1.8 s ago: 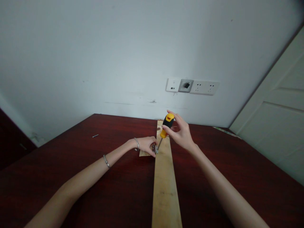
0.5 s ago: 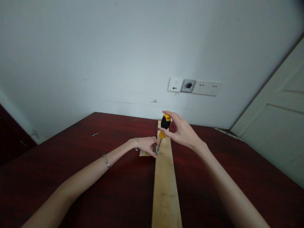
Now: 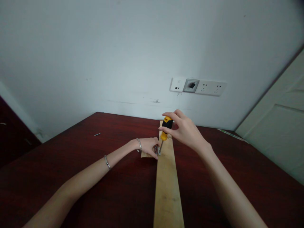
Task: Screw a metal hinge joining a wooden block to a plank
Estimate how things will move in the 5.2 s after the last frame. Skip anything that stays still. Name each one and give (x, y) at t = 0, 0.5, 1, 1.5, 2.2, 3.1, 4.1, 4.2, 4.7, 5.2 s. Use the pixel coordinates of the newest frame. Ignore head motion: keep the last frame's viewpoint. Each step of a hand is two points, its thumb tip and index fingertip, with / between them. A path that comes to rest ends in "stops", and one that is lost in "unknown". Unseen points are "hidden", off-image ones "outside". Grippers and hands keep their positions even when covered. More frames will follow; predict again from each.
yellow and black screwdriver: (165, 131) (166, 131) (167, 131) (168, 130) (168, 130) (168, 130) (167, 129) (168, 129) (174, 127) (174, 128)
right hand: (163, 129)/(162, 116) (166, 128)/(161, 114) (166, 128)/(163, 115) (168, 128)/(163, 115) (167, 127)/(163, 114) (167, 126)/(164, 115) (166, 127)/(163, 115) (167, 127)/(163, 112) (175, 124)/(172, 111) (174, 125)/(170, 114)

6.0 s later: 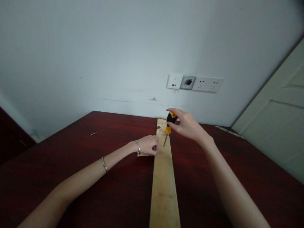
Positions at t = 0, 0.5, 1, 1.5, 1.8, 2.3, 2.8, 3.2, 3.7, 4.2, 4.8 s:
yellow and black screwdriver: (169, 126) (169, 126) (169, 125) (167, 125) (167, 125) (168, 125) (167, 124) (167, 124) (167, 123) (179, 109) (176, 111)
small wooden block with metal hinge: (145, 155) (145, 155) (145, 155) (145, 155) (145, 155) (145, 155) (147, 149) (146, 142) (147, 131) (150, 138) (155, 144)
silver screw: hidden (156, 143) (132, 139) (112, 136) (102, 135) stops
left hand: (156, 152)/(155, 152) (153, 142)/(154, 141) (108, 133)/(109, 132) (101, 136)/(101, 136) (113, 130)/(110, 129) (143, 142)/(146, 132) (146, 162)/(149, 145) (145, 153)/(147, 140) (147, 141)/(149, 129) (151, 147)/(153, 134) (155, 154)/(157, 140)
right hand: (169, 123)/(166, 112) (168, 123)/(165, 111) (168, 122)/(165, 111) (166, 122)/(163, 111) (165, 122)/(163, 111) (166, 123)/(163, 110) (166, 124)/(163, 109) (166, 123)/(165, 107) (165, 122)/(167, 106) (177, 109)/(190, 91) (174, 111)/(186, 91)

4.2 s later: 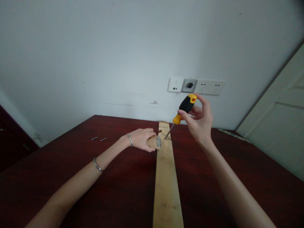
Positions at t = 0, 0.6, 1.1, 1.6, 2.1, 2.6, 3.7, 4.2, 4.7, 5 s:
yellow and black screwdriver: (182, 113) (179, 114) (177, 116) (176, 117) (174, 118) (172, 120) (175, 123) (176, 121) (178, 119) (176, 122)
small wooden block with metal hinge: (153, 142) (158, 149) stops
left hand: (154, 151)/(156, 138) (157, 159)/(160, 144) (159, 160)/(161, 144) (159, 160)/(160, 144) (160, 161)/(161, 145) (161, 162)/(160, 146) (159, 163)/(158, 147) (159, 162)/(159, 146) stops
right hand: (180, 113)/(193, 95) (177, 115)/(189, 94) (175, 116)/(185, 97) (173, 117)/(183, 97) (171, 119)/(180, 99) (168, 123)/(175, 102) (172, 119)/(174, 104) (175, 116)/(177, 101) (178, 116)/(182, 98) (175, 119)/(177, 102)

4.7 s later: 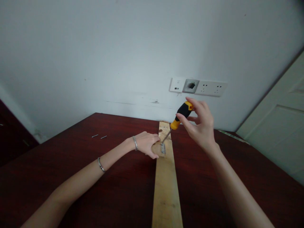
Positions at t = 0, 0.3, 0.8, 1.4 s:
right hand: (179, 116)/(185, 98) (176, 118)/(179, 101) stops

